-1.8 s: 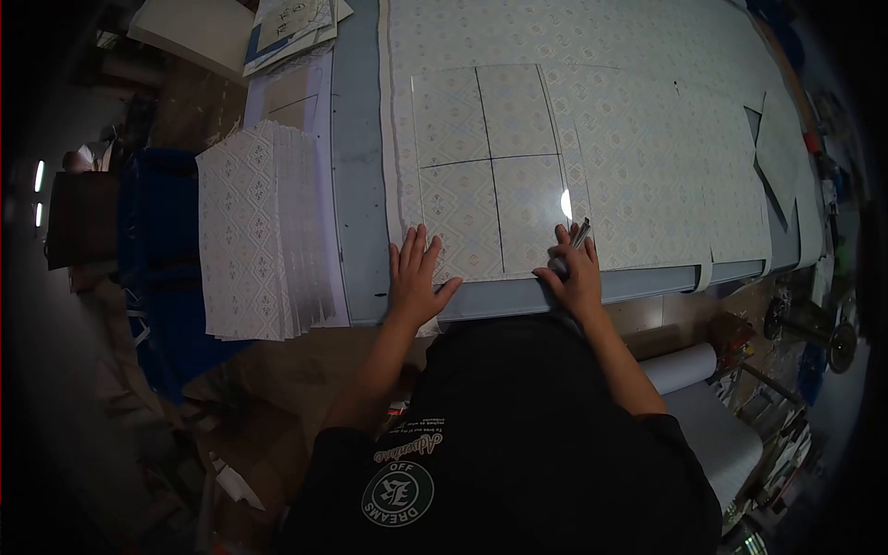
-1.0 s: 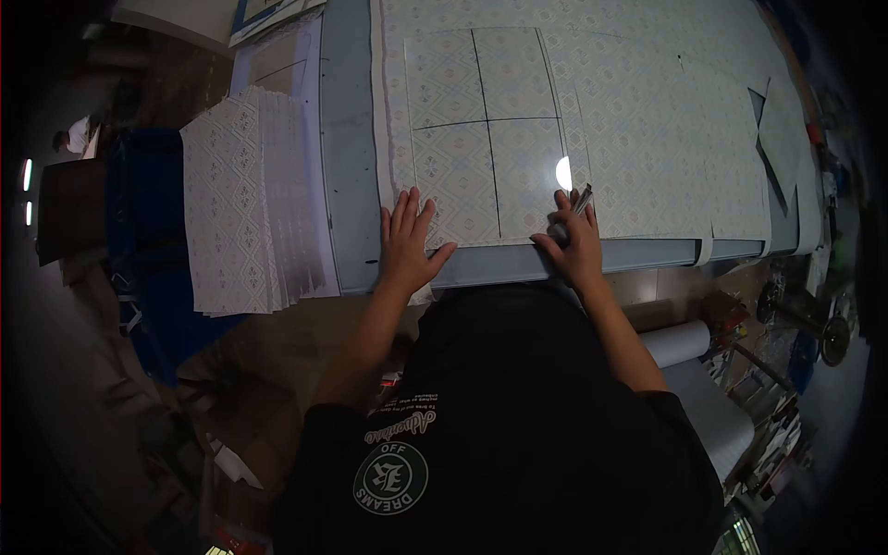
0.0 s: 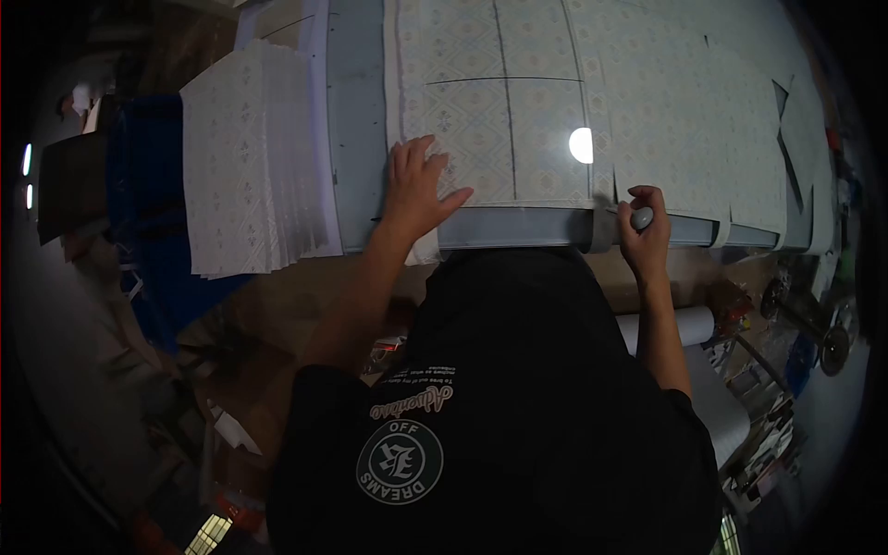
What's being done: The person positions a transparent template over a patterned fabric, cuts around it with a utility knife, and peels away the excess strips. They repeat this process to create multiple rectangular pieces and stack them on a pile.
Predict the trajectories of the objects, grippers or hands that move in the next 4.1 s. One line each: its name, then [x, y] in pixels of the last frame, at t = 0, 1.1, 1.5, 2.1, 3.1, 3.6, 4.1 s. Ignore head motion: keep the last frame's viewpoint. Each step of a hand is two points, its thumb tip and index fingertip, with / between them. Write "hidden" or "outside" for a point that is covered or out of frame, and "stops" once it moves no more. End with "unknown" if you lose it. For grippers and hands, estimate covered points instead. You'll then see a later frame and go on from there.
utility knife: [638, 216] [608, 214] [605, 143] [595, 67] outside outside outside
left hand: [464, 195]/[445, 151] [562, 147]/[557, 77] [562, 145]/[558, 73] [539, 73]/[519, 14] [511, 50]/outside [514, 47]/outside [514, 47]/[502, 6]
right hand: [616, 201]/[627, 196] [600, 213]/[612, 210] [598, 141]/[609, 139] [588, 68]/[599, 64] outside outside outside

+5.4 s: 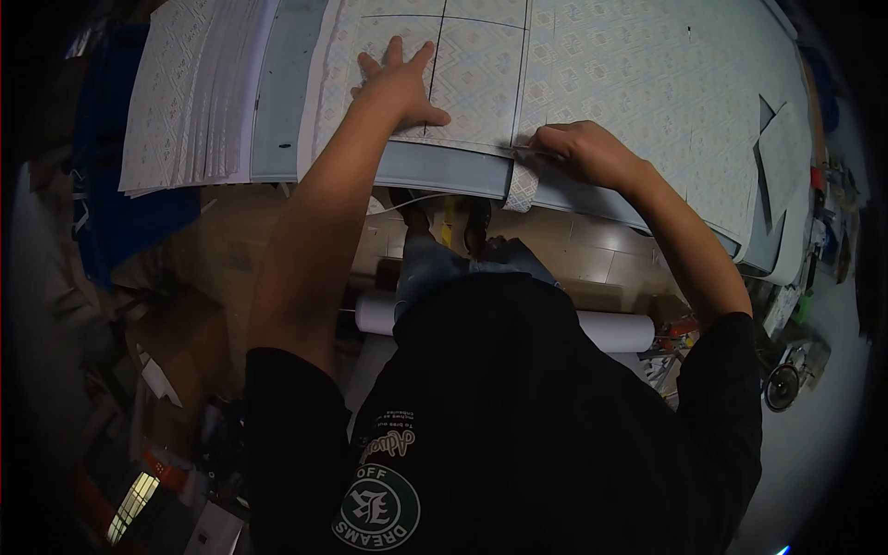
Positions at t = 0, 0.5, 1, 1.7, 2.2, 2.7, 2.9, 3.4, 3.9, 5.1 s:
utility knife: [533, 150] [528, 150] [524, 149] [434, 137] [340, 134] [347, 144] [349, 154] [334, 148] [334, 148] hidden
left hand: [439, 119]/[429, 45] [438, 118]/[429, 43] [439, 117]/[430, 45] [356, 107]/[410, 50] [366, 106]/[414, 52] [364, 112]/[410, 55] [370, 112]/[412, 56] [365, 112]/[411, 76] [362, 113]/[414, 67] [408, 34]/[432, 23]
right hand: [544, 156]/[539, 147] [541, 155]/[537, 147] [534, 155]/[539, 147] [442, 141]/[443, 136] [351, 140]/[348, 132] [351, 153]/[349, 140] [346, 161]/[347, 143] [329, 154]/[338, 148] [330, 150]/[339, 146] [348, 44]/[360, 36]

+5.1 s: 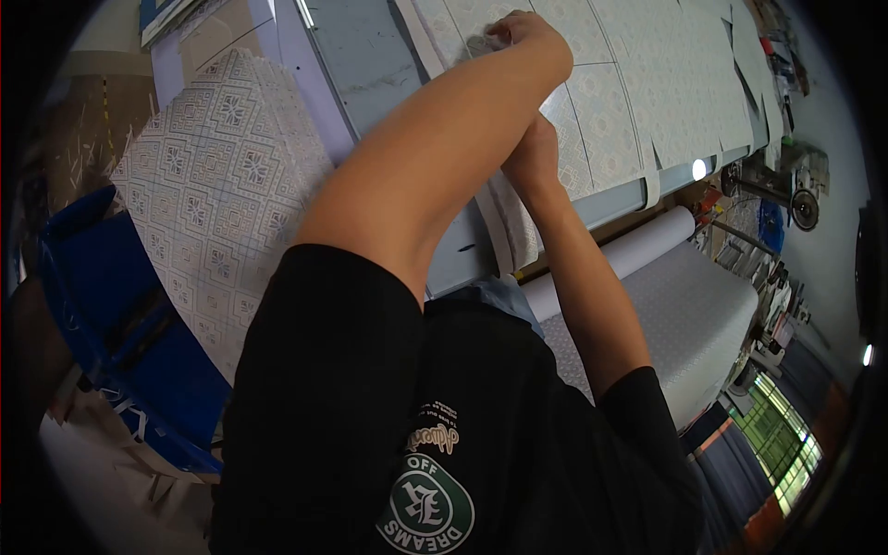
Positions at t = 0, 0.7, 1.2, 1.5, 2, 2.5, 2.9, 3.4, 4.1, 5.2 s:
transparent template with cross lines: [572, 69] [552, 34] [552, 58] [550, 68] [568, 71] [586, 75] [566, 14] outside stops
utility knife: hidden outside [453, 35] [568, 74] [680, 146] [670, 140] [673, 141] [674, 141] [679, 140] [736, 130]
bunch of patterned fabric rectangles: hidden hidden hidden hidden [538, 79] [538, 79] [538, 79] [538, 79] [532, 72] [645, 69]
left hand: [530, 91]/[526, 67] [511, 74]/[517, 37] [508, 72]/[511, 31] [509, 66]/[504, 30] [568, 141]/[550, 88] [600, 157]/[570, 119] [577, 88]/[546, 46] outside [551, 146]/[516, 124] [664, 121]/[642, 107]
right hand: [493, 119]/[500, 108] outside [444, 38]/[453, 27] [534, 225]/[533, 212] [669, 154]/[679, 140] [660, 150]/[670, 133] [662, 151]/[671, 135] [663, 151]/[673, 135] [669, 155]/[675, 133] [728, 134]/[730, 123]

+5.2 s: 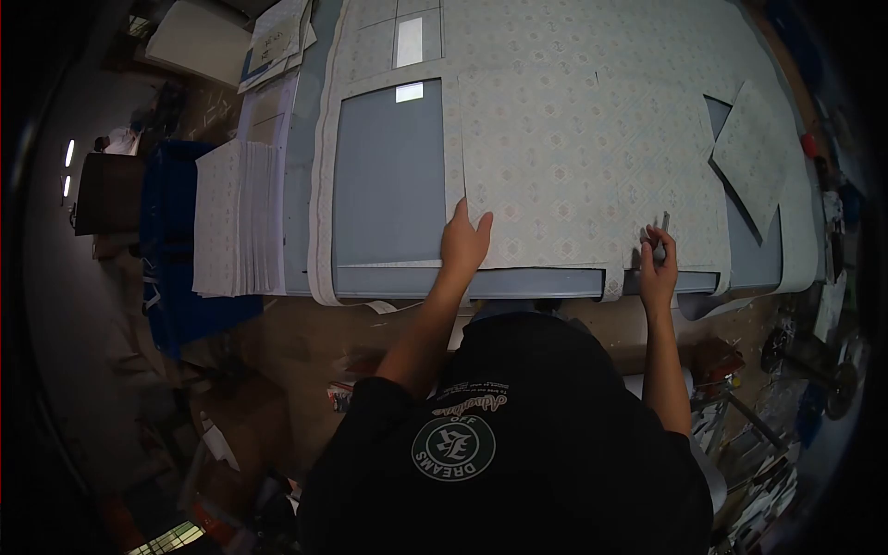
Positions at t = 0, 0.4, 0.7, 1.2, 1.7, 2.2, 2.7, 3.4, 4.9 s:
utility knife: [662, 239] [650, 226] [660, 220] [762, 209] [787, 195] [723, 242] [722, 252] [730, 253] [773, 229]
bunch of patterned fabric rectangles: [534, 166] [540, 167] [518, 162] [628, 149] [636, 175] [645, 170] [654, 173] [654, 169] [505, 250]
patterned fabric rectangle: [749, 155] [749, 155] [749, 155] [749, 155] [755, 134] hidden hidden hidden hidden
left hand: [489, 213]/[468, 200] [485, 202]/[464, 200] [465, 192]/[455, 170] [600, 194]/[590, 175] [620, 210]/[592, 208] [605, 199]/[593, 191] [618, 184]/[624, 191] [612, 166]/[608, 176] [472, 290]/[433, 270]
right hand: [646, 244]/[652, 228] [637, 235]/[643, 221] [643, 232]/[648, 219] [738, 215]/[743, 204] [760, 203]/[765, 178] [691, 251]/[685, 233] [687, 267]/[693, 240] [693, 263]/[702, 249] [723, 222]/[726, 205]

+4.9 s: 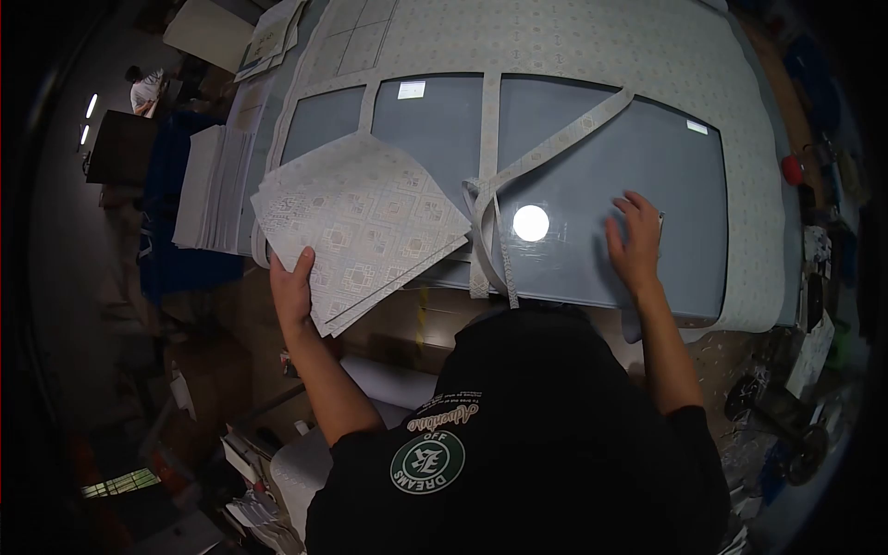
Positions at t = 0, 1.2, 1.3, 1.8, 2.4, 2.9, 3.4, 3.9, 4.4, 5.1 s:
utility knife: [659, 223] [625, 209] [560, 210] [479, 242] [489, 229] [650, 231] [651, 244] stops
bunch of patterned fabric rectangles: [361, 226] [388, 240] [388, 241] [388, 241] [382, 251] [332, 188] [393, 156] [348, 166] [377, 180] [233, 172]
left hand: [309, 248]/[294, 232] [349, 287]/[340, 275] [350, 286]/[342, 273] [350, 289]/[342, 276] [347, 297]/[337, 282] [299, 251]/[286, 219] [304, 211]/[299, 192] [268, 258]/[260, 248] [293, 242]/[287, 237] [180, 227]/[179, 221]
right hand: [613, 221]/[616, 201] [624, 215]/[630, 221] [565, 219]/[566, 219] [488, 249]/[494, 246] [498, 232]/[501, 227] [650, 240]/[656, 235] [463, 160]/[477, 104] [426, 109]/[422, 103] [467, 116]/[462, 111] [350, 140]/[359, 143]

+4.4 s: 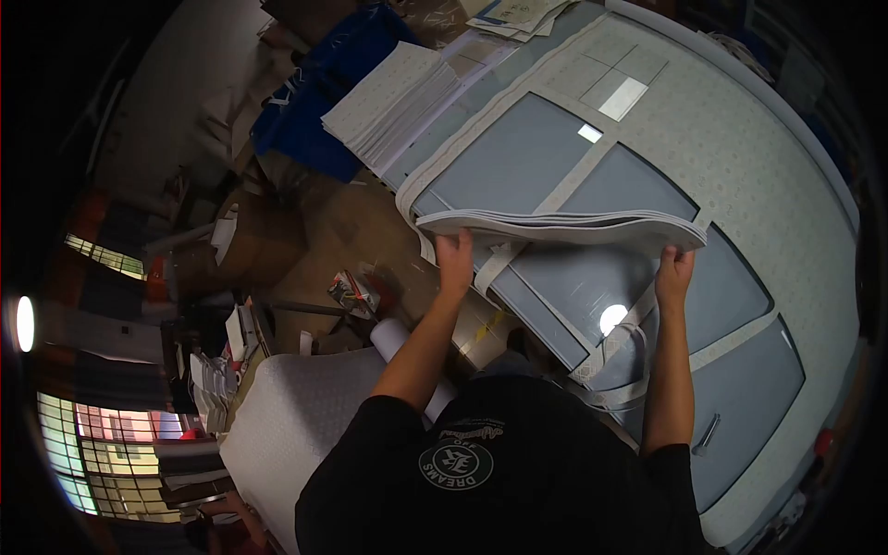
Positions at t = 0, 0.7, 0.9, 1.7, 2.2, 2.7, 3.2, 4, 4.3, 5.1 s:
utility knife: [708, 434] [708, 434] [708, 434] [708, 434] [708, 434] [716, 428] [732, 365] [731, 418] [744, 417] [707, 215]
large patterned fabric sheet: [721, 153] [721, 153] [721, 153] [721, 153] [721, 153] [721, 153] [753, 189] [734, 197] [716, 191] [683, 163]
bunch of patterned fabric rectangles: [562, 229] [429, 111] [382, 81] [393, 84] stops
left hand: [457, 226]/[452, 216] [346, 121]/[346, 115] [326, 104]/[325, 102] [333, 109]/[334, 118] [396, 118]/[388, 105] [558, 201]/[547, 170] [572, 199]/[559, 197] [574, 208]/[565, 207] [560, 231]/[551, 227] [545, 89]/[553, 72]
right hand: [672, 244]/[669, 235] [565, 179]/[568, 185] [542, 229]/[548, 226] [535, 243]/[544, 238] [672, 437]/[687, 445] [709, 421]/[705, 428] [727, 344]/[714, 353] [729, 407]/[721, 421] [741, 406]/[737, 417] [699, 216]/[709, 220]

